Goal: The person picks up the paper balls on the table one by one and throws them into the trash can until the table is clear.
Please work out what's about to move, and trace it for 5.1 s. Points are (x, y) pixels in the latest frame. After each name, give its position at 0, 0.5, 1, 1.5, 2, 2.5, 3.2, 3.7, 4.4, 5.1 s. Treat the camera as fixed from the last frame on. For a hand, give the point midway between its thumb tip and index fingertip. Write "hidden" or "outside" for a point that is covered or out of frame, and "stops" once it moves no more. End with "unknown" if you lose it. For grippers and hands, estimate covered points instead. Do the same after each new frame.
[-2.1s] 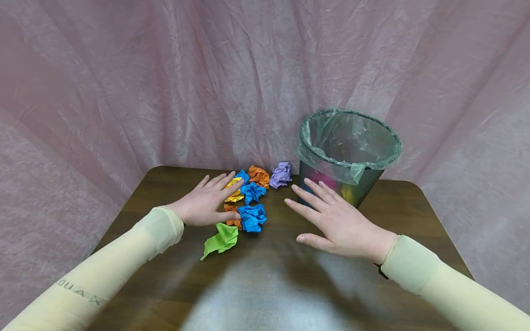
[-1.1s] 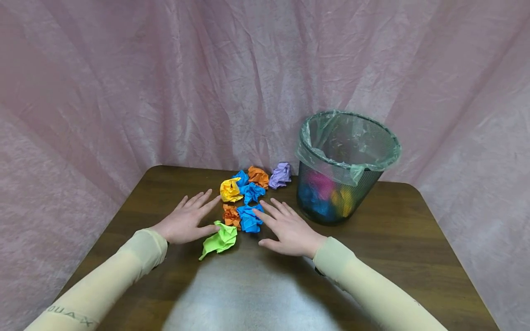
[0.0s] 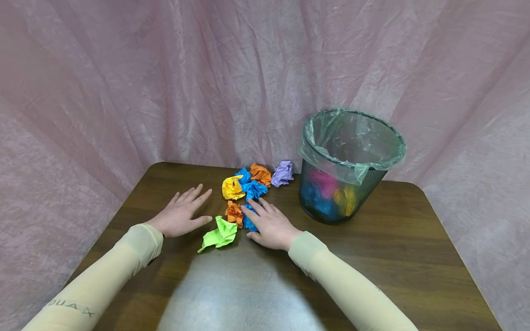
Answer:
blue crumpled paper ball: (255, 219) (257, 221) (260, 225) (261, 229) (262, 223) (264, 208) (286, 192) (319, 167) (375, 135) (376, 133)

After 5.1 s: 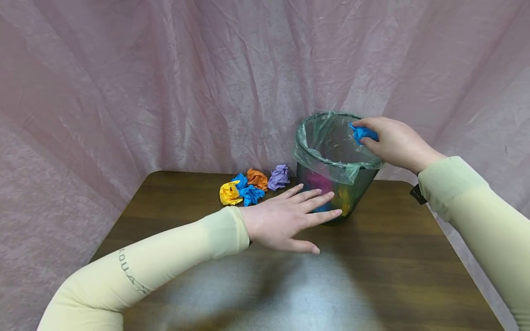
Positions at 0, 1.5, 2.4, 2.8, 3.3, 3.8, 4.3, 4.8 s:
blue crumpled paper ball: (364, 134) (338, 155) stops
left hand: (327, 231) (306, 222) (284, 208) (272, 208) (258, 211) (249, 223) (236, 233) (227, 240)
right hand: (352, 133) (337, 135) (313, 161) (303, 182) (295, 202) (284, 220) (272, 244) (262, 255)

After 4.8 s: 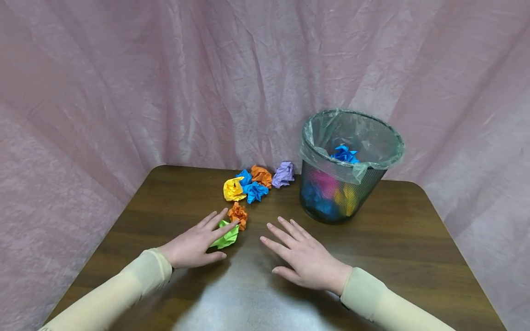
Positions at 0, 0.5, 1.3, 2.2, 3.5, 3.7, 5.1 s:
green crumpled paper ball: (224, 235) (224, 235) (224, 234) (227, 236) (219, 229) (218, 227) (224, 201)
left hand: (229, 238) (225, 240) (223, 243) (222, 243) (223, 241) (222, 240) (227, 214)
right hand: (265, 254) (258, 260) (258, 264) (260, 264) (260, 263) (259, 262) (278, 241)

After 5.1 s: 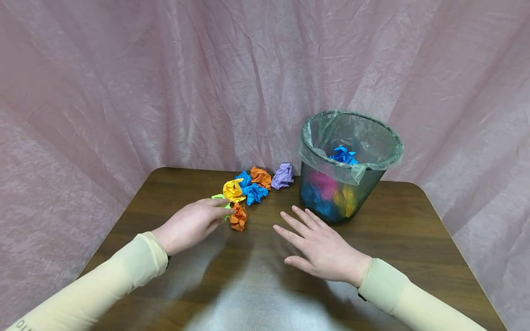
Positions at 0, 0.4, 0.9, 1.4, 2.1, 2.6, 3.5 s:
green crumpled paper ball: (222, 202) (225, 196) (235, 190) (250, 190) (276, 181) (294, 168) (320, 139)
left hand: (226, 216) (229, 210) (238, 204) (252, 204) (280, 194) (298, 180) (323, 144)
right hand: (277, 243) (284, 239) (298, 238) (318, 238) (353, 228) (377, 214) (382, 180)

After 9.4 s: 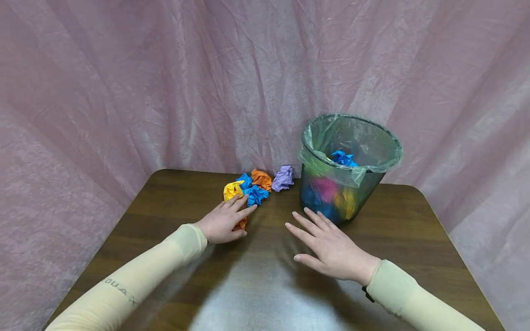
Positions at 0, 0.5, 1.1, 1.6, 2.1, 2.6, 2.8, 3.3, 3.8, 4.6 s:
left hand: (249, 219) (248, 224) (245, 226) (241, 226) (239, 227) (237, 228) (237, 228) (239, 225) (241, 223) (250, 220)
right hand: (288, 240) (283, 245) (279, 248) (277, 248) stops

